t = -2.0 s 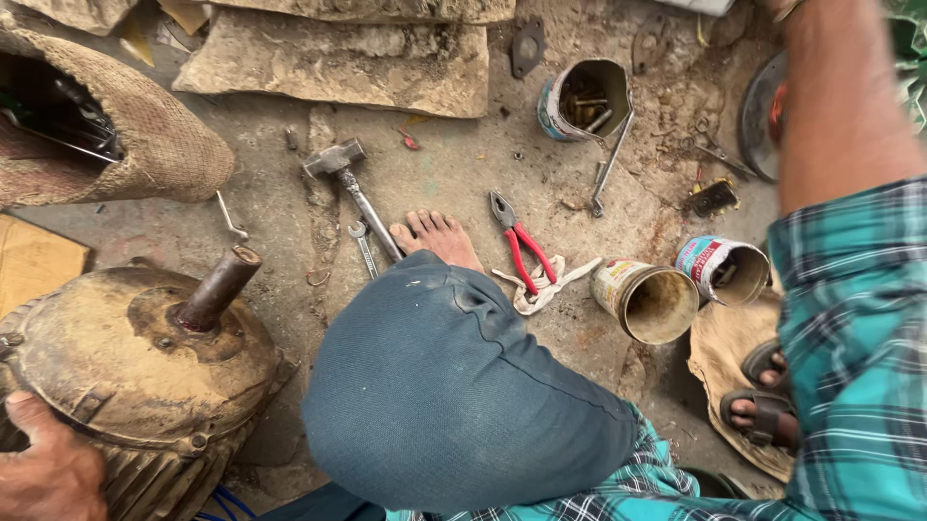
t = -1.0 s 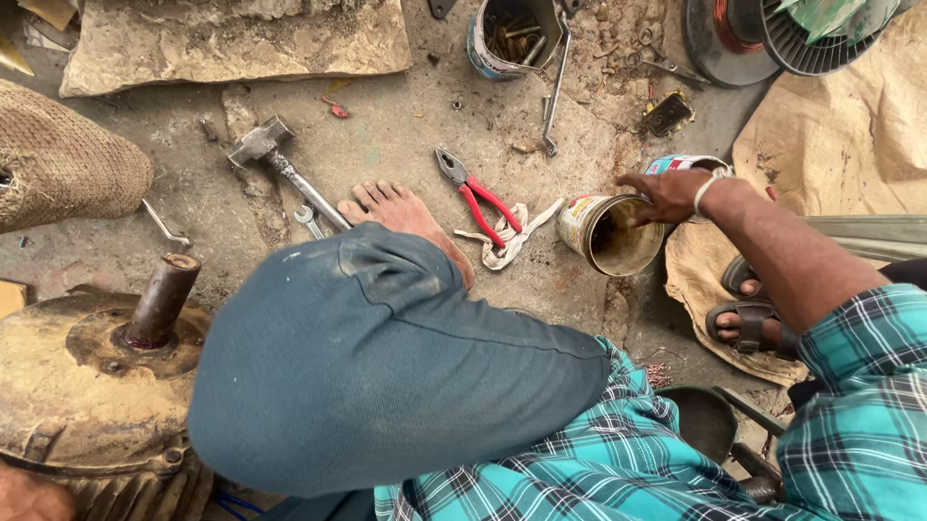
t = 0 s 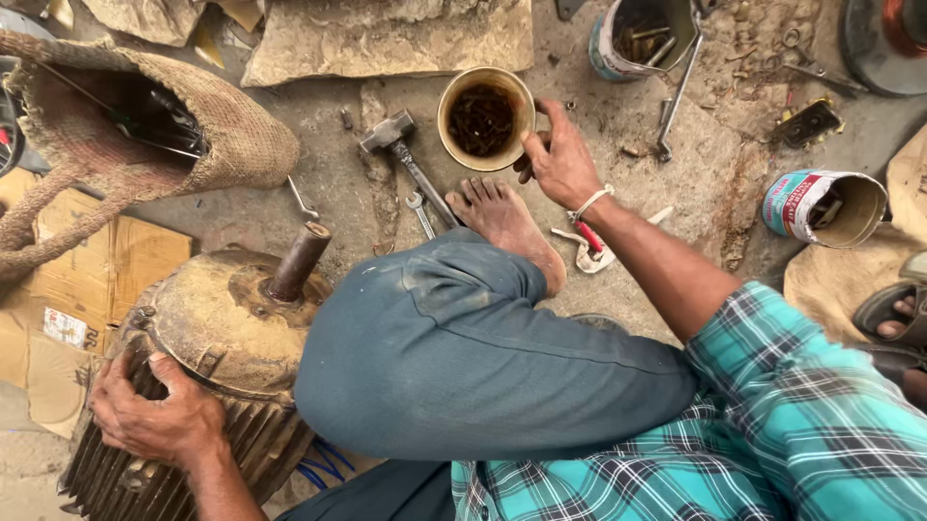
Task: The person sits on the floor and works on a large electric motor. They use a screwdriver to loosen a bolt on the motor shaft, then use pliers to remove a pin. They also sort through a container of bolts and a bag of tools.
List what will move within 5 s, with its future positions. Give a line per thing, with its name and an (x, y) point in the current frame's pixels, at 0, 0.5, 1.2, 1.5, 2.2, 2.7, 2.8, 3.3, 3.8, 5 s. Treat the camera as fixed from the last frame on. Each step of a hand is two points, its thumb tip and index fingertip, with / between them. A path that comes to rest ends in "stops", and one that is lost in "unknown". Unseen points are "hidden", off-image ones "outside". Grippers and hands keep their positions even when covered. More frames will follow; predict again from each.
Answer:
cream tin can of bolts: (485, 119) (488, 116) (508, 122) (509, 126) (502, 128) (499, 120) stops
large finned electric motor: (210, 384) (207, 377) (207, 373) (209, 382) (209, 389) (204, 392) (203, 394) (197, 405) (206, 413) (197, 409)
left hand: (164, 367)/(135, 362) (160, 365)/(133, 360) (149, 353)/(125, 357) (157, 363)/(130, 360) (159, 361)/(130, 362) (158, 368)/(133, 366) (160, 367)/(134, 365) (160, 367)/(132, 368) (170, 370)/(143, 370) (165, 365)/(134, 368)
right hand: (521, 133)/(529, 101) (525, 126)/(536, 95) (528, 148)/(542, 128) (527, 155)/(538, 132) (514, 171)/(535, 135) (516, 180)/(537, 146) (530, 195)/(540, 170) (534, 183)/(532, 176) (513, 142)/(523, 134) (536, 140)/(529, 100)

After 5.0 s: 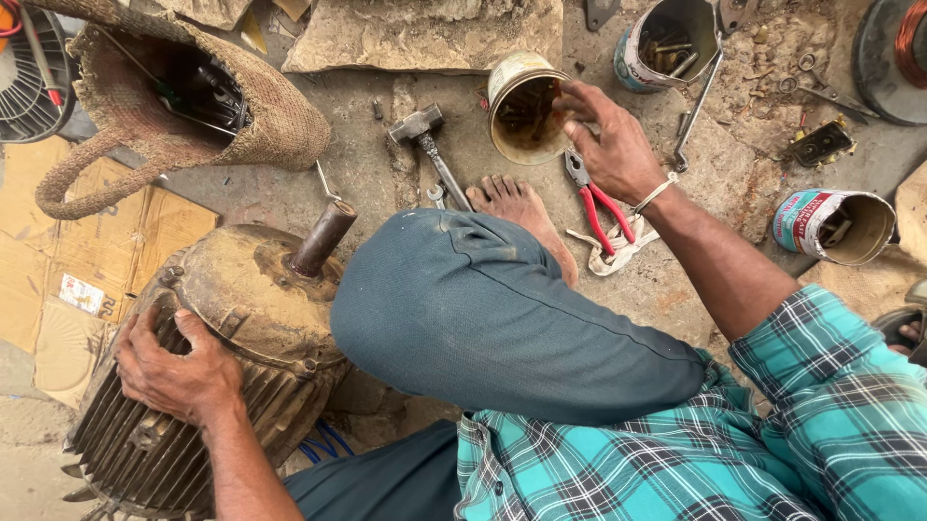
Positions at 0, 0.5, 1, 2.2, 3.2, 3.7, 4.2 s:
cream tin can of bolts: (529, 109) (529, 109) (541, 110) (571, 120) stops
thin dark bolt: hidden hidden hidden hidden (584, 119) (575, 125) (565, 168)
right hand: (570, 125)/(566, 86) (568, 139)/(551, 122) (556, 152)/(591, 121) (575, 109)/(582, 101) (593, 118)/(582, 134) (581, 126)/(570, 143) (557, 164)/(563, 168)

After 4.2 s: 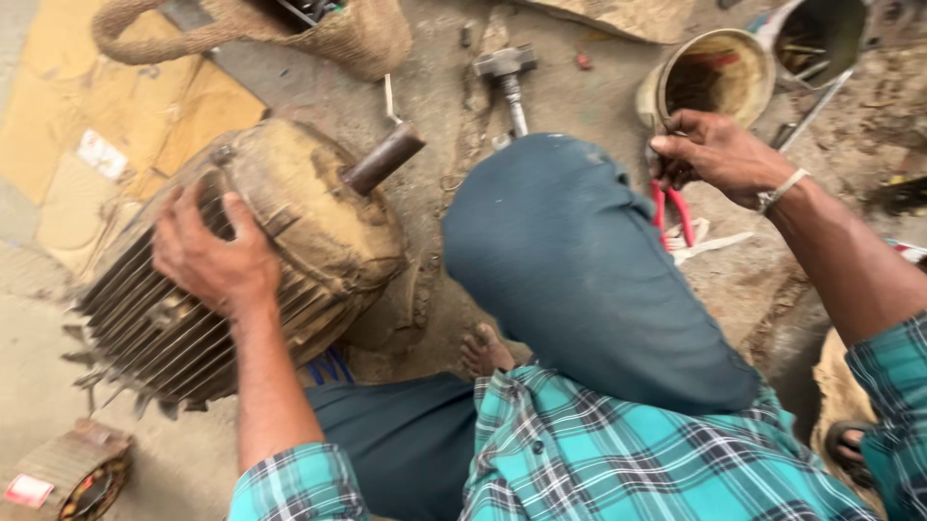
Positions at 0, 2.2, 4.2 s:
cream tin can of bolts: (705, 84) (705, 84) (616, 132)
large finned electric motor: (243, 260) (300, 220) (290, 210)
left hand: (226, 193)/(199, 186) (253, 212)/(229, 207) (249, 186)/(219, 176)
right hand: (654, 142)/(655, 149) (716, 156)/(704, 141) (630, 159)/(627, 180)

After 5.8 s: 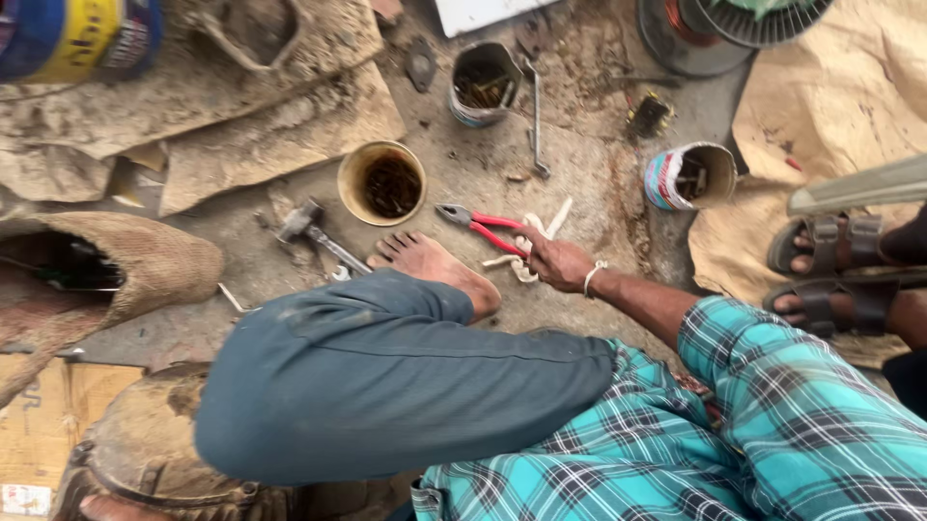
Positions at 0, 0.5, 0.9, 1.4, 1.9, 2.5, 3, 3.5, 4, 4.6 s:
tin can with blue, red and white label: (690, 175) (690, 175) (691, 183) (561, 176) (492, 185) (480, 192) (481, 182) (481, 182) (481, 182) (493, 180)
large finned electric motor: (193, 454) (161, 469) (145, 483) (154, 490) (156, 509) (160, 511) stops
right hand: (531, 261)/(524, 232) (565, 277)/(564, 278) (704, 201)/(684, 215) (594, 196)/(601, 146) (528, 184)/(535, 146) (521, 194)/(516, 155) (498, 173)/(504, 175) (502, 192)/(514, 190) (510, 162)/(513, 155) (520, 177)/(518, 145)

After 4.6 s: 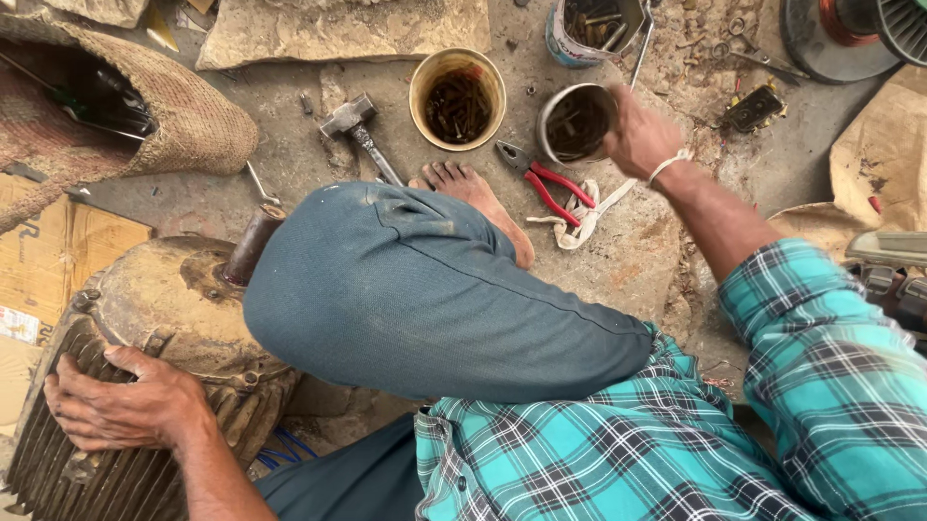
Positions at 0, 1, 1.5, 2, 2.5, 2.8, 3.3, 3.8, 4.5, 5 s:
tin can with blue, red and white label: (578, 123) (584, 132) (556, 118) (556, 118) (556, 118) (556, 118) (556, 118) hidden hidden hidden
large finned electric motor: (156, 373) (162, 373) (160, 348) (158, 355) (163, 355) (188, 394) (174, 398) (165, 428) (197, 442) (146, 437)
black terminal block with yellow wires: (752, 109) (752, 109) (752, 109) (746, 118) (728, 112) (631, 108) (617, 101) (601, 93) hidden hidden
left hand: (109, 357)/(74, 364) (112, 370)/(80, 373) (113, 352)/(79, 359) (107, 360)/(75, 371) (114, 362)/(84, 368) (134, 359)/(101, 370) (137, 354)/(90, 372) (152, 359)/(85, 365) (196, 346)/(141, 361) (180, 381)/(140, 390)
right hand: (600, 130)/(609, 93) (623, 137)/(624, 104) (613, 145)/(618, 107) (734, 123)/(775, 106) (710, 121)/(741, 114) (655, 115)/(671, 107) (610, 178)/(609, 168) (599, 128)/(597, 110) (155, 338)/(136, 321) (273, 250)/(279, 245)

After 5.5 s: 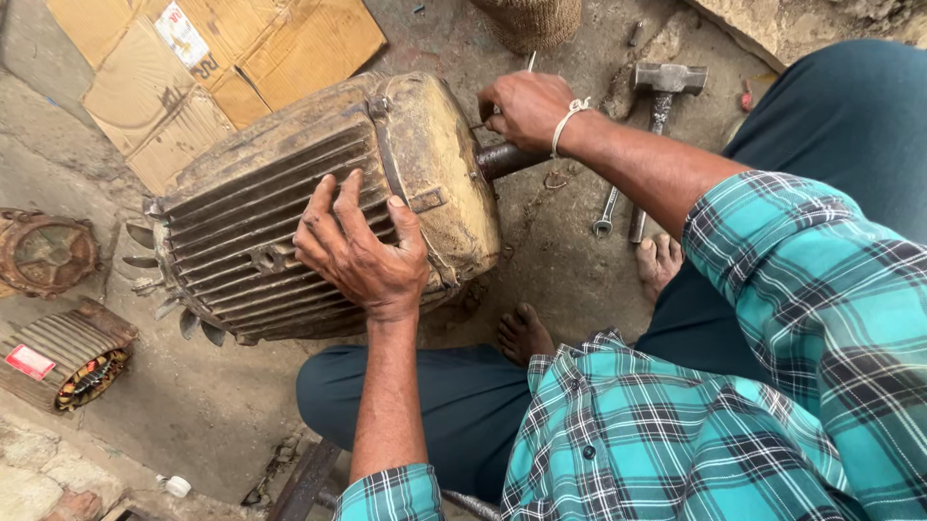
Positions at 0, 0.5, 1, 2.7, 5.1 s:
large finned electric motor: (330, 210) (331, 215) (334, 210) (334, 209) (326, 253)
left hand: (392, 199)/(355, 176) (391, 198)/(355, 177) (388, 197)/(354, 177) (386, 198)/(350, 176) (386, 235)/(349, 219)
right hand: (498, 120)/(492, 110) (494, 121)/(491, 113) (478, 128)/(482, 119) (469, 127)/(481, 128) (458, 176)/(461, 160)

